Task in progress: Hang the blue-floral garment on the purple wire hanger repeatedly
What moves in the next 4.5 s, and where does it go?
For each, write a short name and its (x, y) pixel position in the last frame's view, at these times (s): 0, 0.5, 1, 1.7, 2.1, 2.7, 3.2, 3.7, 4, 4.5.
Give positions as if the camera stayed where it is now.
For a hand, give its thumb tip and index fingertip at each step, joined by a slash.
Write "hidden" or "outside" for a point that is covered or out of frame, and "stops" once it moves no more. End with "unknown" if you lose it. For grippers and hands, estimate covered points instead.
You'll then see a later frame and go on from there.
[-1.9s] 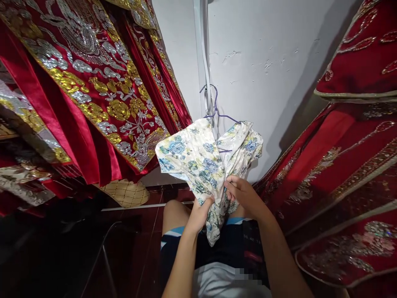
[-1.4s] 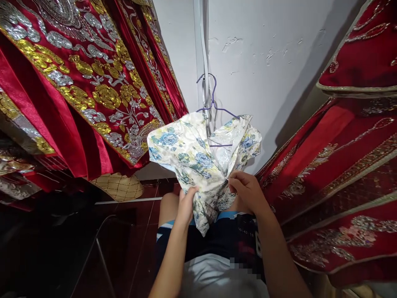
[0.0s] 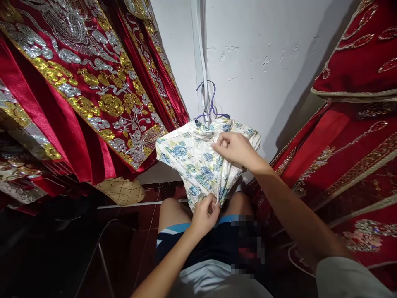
blue-floral white garment: (207, 161) (206, 162) (208, 164) (210, 169) (204, 163) (211, 168) (213, 205) (226, 214) (221, 188) (200, 177)
left hand: (219, 204)/(215, 209) (220, 207)/(216, 212) (221, 212)/(216, 219) (217, 128)/(215, 135) (182, 106)/(183, 119) (169, 166)/(170, 163) (218, 184)/(220, 192) (217, 206)/(212, 216) (187, 196)/(179, 201) (171, 165)/(174, 171)
right hand: (213, 145)/(220, 149) (217, 147)/(221, 153) (222, 136)/(221, 142) (226, 136)/(225, 143) (215, 165)/(216, 168) (218, 194)/(223, 198) (210, 208)/(208, 196) unknown

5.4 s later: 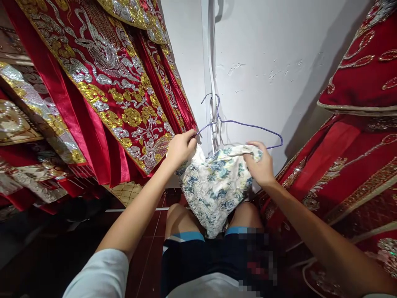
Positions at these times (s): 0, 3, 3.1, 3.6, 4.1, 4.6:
blue-floral white garment: (216, 184) (212, 181) (206, 182) (208, 178) (218, 169) (216, 170)
purple wire hanger: (226, 131) hidden (215, 134) stops
right hand: (245, 154)/(246, 145) (227, 198)/(225, 202) (226, 195)/(227, 201) (220, 204)/(221, 210) (219, 204)/(220, 215) (224, 155)/(221, 162)

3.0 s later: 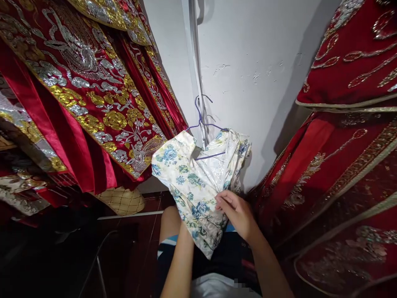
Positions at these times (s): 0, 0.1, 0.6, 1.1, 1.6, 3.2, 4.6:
blue-floral white garment: (202, 182) (197, 183) (199, 179) (208, 170) (206, 171) (211, 176) (209, 194)
right hand: (216, 198)/(215, 203) (216, 196)/(218, 201) (211, 204)/(212, 211) (209, 204)/(211, 215) (212, 156)/(210, 162) (222, 190)/(223, 199) (228, 165)/(230, 161)

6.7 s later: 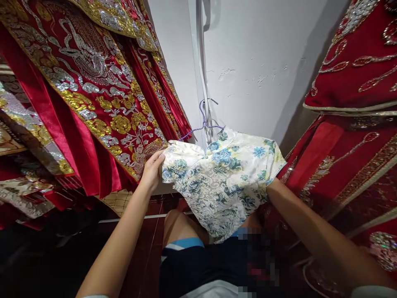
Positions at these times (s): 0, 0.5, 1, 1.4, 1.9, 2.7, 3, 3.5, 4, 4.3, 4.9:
blue-floral white garment: (220, 178) (226, 165) (203, 207) (170, 242) (211, 176) (211, 175) (209, 175) (208, 176) (209, 170) (210, 173) (215, 181)
purple wire hanger: (206, 132) (203, 125) (177, 150) (161, 193) (228, 128) (212, 134) stops
left hand: (167, 156)/(167, 152) (185, 145)/(184, 151) (186, 151)/(184, 158) (195, 170)/(195, 172) unknown

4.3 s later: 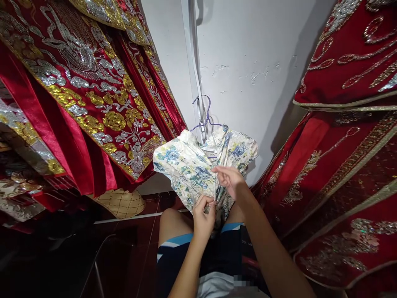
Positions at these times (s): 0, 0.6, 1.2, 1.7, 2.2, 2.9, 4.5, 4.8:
blue-floral white garment: (205, 170) (209, 177) (197, 172) (217, 178) (217, 210) (212, 197) (209, 188) (216, 183)
purple wire hanger: (207, 130) (207, 130) (207, 130) (207, 130) (207, 130) (207, 130) (216, 136) (215, 135)
left hand: (213, 201)/(214, 206) (203, 163)/(203, 152) (146, 142)/(148, 141) (178, 185)/(180, 182) (214, 192)/(212, 182) (185, 204)/(185, 214) (183, 147)/(186, 145) (183, 141)/(187, 140)
right hand: (214, 166)/(213, 173) (213, 148)/(210, 155) (213, 175)/(212, 183) (228, 189)/(231, 199) (224, 187)/(209, 195) (226, 172)/(230, 173) (231, 156)/(230, 161) (252, 148)/(259, 126)

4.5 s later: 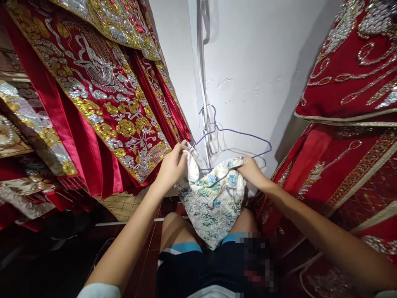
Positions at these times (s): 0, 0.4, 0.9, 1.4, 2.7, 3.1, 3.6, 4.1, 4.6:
blue-floral white garment: (212, 195) (219, 190) (225, 182) (221, 178) hidden (207, 186) (204, 185) (201, 184) (207, 175)
purple wire hanger: (220, 144) (219, 142) (210, 136) (209, 135) hidden hidden hidden (206, 143) (206, 143)
left hand: (188, 153)/(190, 151) (188, 147)/(191, 146) (176, 146)/(178, 152) (172, 161)/(171, 157) unknown
right hand: (234, 164)/(234, 168) (256, 156)/(263, 136) unknown

